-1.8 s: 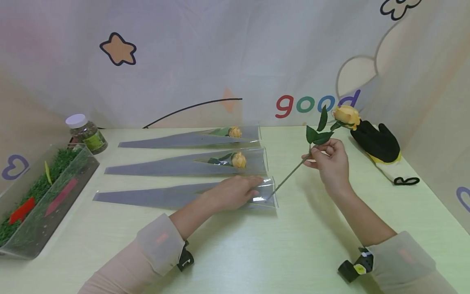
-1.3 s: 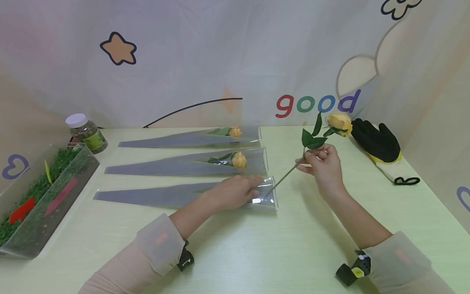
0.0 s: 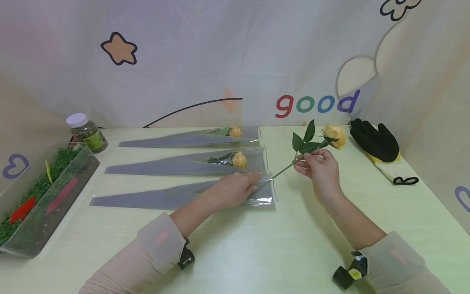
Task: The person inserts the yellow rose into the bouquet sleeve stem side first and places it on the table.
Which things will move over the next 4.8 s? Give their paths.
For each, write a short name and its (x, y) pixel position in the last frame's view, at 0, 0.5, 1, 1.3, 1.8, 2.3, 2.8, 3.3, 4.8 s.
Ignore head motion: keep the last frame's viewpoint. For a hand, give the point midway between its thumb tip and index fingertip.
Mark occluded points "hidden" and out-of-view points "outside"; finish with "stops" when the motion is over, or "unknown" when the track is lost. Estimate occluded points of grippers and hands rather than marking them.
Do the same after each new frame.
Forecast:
yellow rose with leafy stem: (312, 148) (308, 155) (304, 155) (303, 158) (299, 158) (297, 158) (294, 158) (295, 158) (288, 162)
right hand: (304, 153) (298, 160) (298, 158) (299, 156) (296, 156) (296, 156) (295, 156) (308, 149) (304, 152)

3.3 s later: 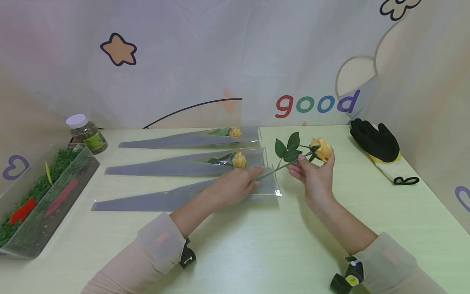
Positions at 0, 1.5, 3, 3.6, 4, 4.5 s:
yellow rose with leafy stem: (295, 158) (288, 162) (280, 168) (274, 169) (271, 170) (267, 170)
right hand: (308, 149) (304, 152) (301, 156) (292, 163) (289, 165) (284, 167)

